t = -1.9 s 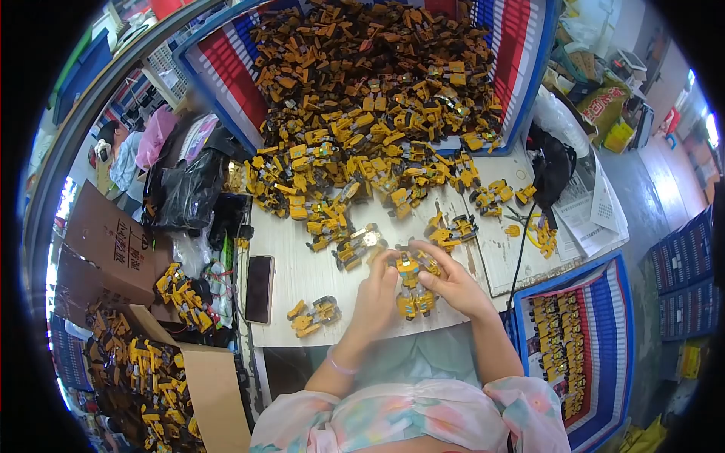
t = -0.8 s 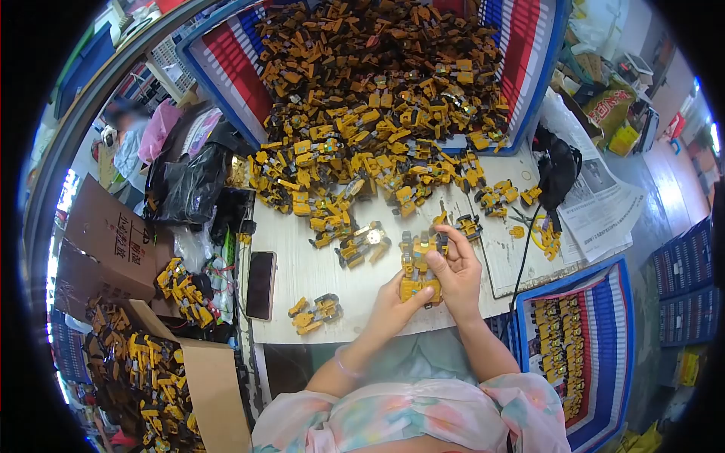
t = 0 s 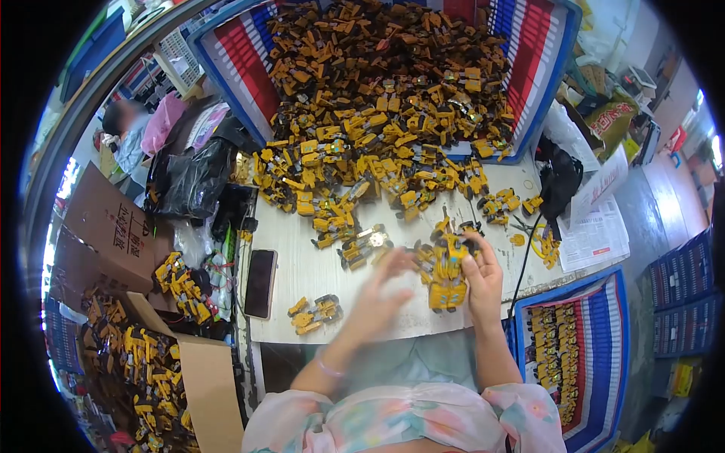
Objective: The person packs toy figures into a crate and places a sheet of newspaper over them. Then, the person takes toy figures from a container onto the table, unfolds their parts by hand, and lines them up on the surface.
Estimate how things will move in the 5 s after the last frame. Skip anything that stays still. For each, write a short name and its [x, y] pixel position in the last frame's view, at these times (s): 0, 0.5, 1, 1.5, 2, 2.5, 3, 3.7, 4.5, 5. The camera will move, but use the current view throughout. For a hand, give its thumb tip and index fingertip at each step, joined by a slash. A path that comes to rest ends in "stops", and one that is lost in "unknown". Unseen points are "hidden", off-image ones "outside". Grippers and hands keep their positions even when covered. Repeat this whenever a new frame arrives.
yellow robot toy figure: [449, 273] [387, 287] stops
yellow robot toy figure: [426, 260] [424, 265] [427, 264] [436, 286] [426, 297] [423, 293] [426, 278] [406, 268] [403, 284] [445, 274]
left hand: [410, 288]/[402, 250] outside unknown
right hand: [463, 255]/[467, 232] [430, 287]/[434, 264] [432, 288]/[436, 266] [450, 285]/[453, 259] [441, 290]/[445, 262] [434, 289]/[444, 259] [436, 267]/[442, 240] [429, 305]/[435, 283] [466, 276]/[466, 242] [466, 274]/[475, 245]

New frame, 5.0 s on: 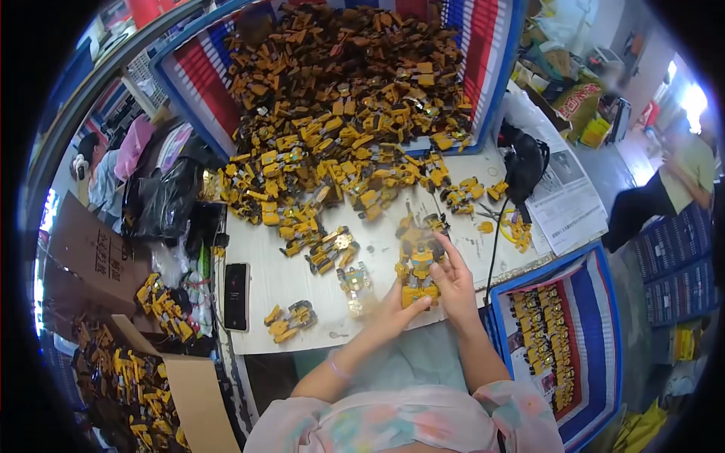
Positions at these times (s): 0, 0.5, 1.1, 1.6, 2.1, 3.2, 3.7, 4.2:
yellow robot toy figure: [419, 270] [394, 290] stops
yellow robot toy figure: [332, 250] [336, 245] [385, 285] [375, 276] [382, 274] [438, 270] [423, 281] [423, 281]
left hand: [429, 300]/[420, 269] [342, 249]/[331, 224] [365, 292]/[363, 234] [358, 275]/[356, 250] [373, 273]/[356, 243] [326, 356]/[325, 342] outside outside
right hand: [430, 266]/[436, 236] [396, 284]/[402, 260] [404, 267]/[392, 232] [384, 277]/[382, 243] [392, 260]/[394, 231] [444, 262]/[448, 242] [437, 240]/[430, 225] [436, 234]/[429, 217]

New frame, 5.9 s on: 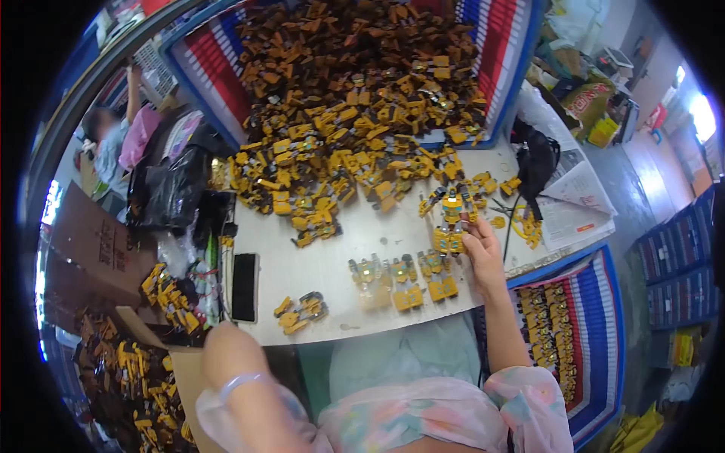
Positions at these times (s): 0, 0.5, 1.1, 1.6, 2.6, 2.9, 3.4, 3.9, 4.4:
yellow robot toy figure: [451, 217] [412, 269] [410, 268] [423, 264] [459, 268] stops
right hand: [464, 236]/[460, 213] [429, 280]/[428, 243] [420, 257]/[421, 234] [436, 245]/[440, 227] outside outside unknown

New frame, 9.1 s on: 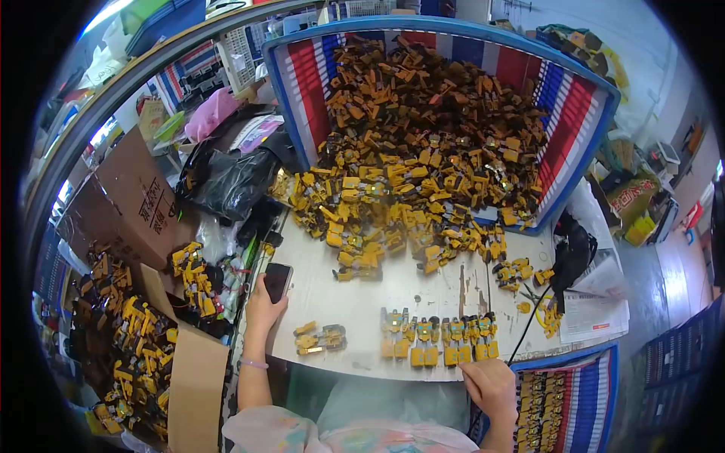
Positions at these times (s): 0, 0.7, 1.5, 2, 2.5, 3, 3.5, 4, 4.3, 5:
yellow robot toy figure: hidden hidden [477, 241] [475, 243] [459, 311] [425, 339] [424, 330] [432, 345] [430, 345] [481, 338]
black smartphone: [274, 285] [263, 276] [262, 285] stops
left hand: [285, 298]/[263, 274] [273, 288]/[251, 268] outside/[481, 428] [523, 446]/outside [389, 310]/[400, 270] [418, 327]/[427, 307] [411, 334]/[402, 301] [414, 339]/[420, 321] [424, 335]/[421, 313] [441, 377]/[429, 330]
right hand: [468, 375]/[467, 368] [452, 336]/[450, 327] [483, 255]/[486, 234] [483, 252]/[484, 235] [460, 331]/[464, 336] [445, 341]/[452, 318] [423, 353]/[429, 341] [442, 339]/[447, 311] [441, 343]/[447, 318] [503, 332]/[510, 315]

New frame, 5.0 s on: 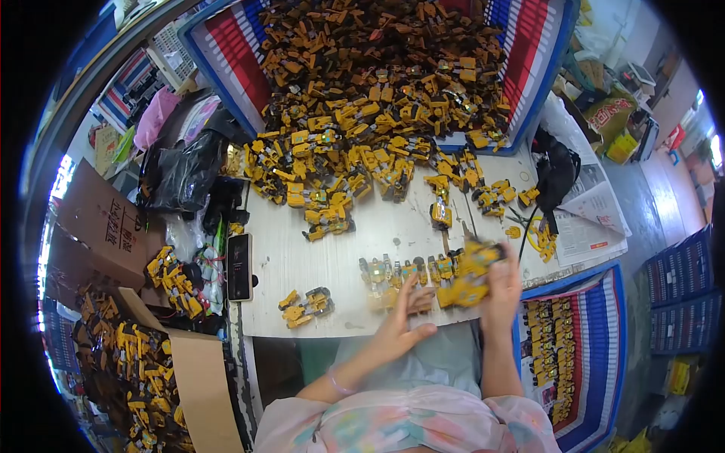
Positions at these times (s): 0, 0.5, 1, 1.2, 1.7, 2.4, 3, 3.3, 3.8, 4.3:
yellow robot toy figure: [306, 307] [295, 307] [354, 293] [388, 296] [406, 301] [399, 308] [410, 292] [438, 293] [445, 278] [434, 283]
left hand: [435, 325]/[412, 274] [336, 309]/[321, 284] [361, 313]/[354, 290] [398, 328]/[392, 296] [392, 348]/[367, 282] [382, 290]/[392, 275] [422, 315]/[412, 286] [446, 322]/[430, 289] [394, 304]/[375, 275] [334, 220]/[329, 203]
right hand: [494, 264]/[499, 243] [484, 257]/[488, 240] [429, 288]/[419, 269] [410, 310]/[402, 275] [429, 291]/[440, 263] [408, 302]/[412, 272] [420, 283]/[430, 255] [448, 292]/[461, 264] [445, 274]/[447, 251] [444, 304]/[442, 292]

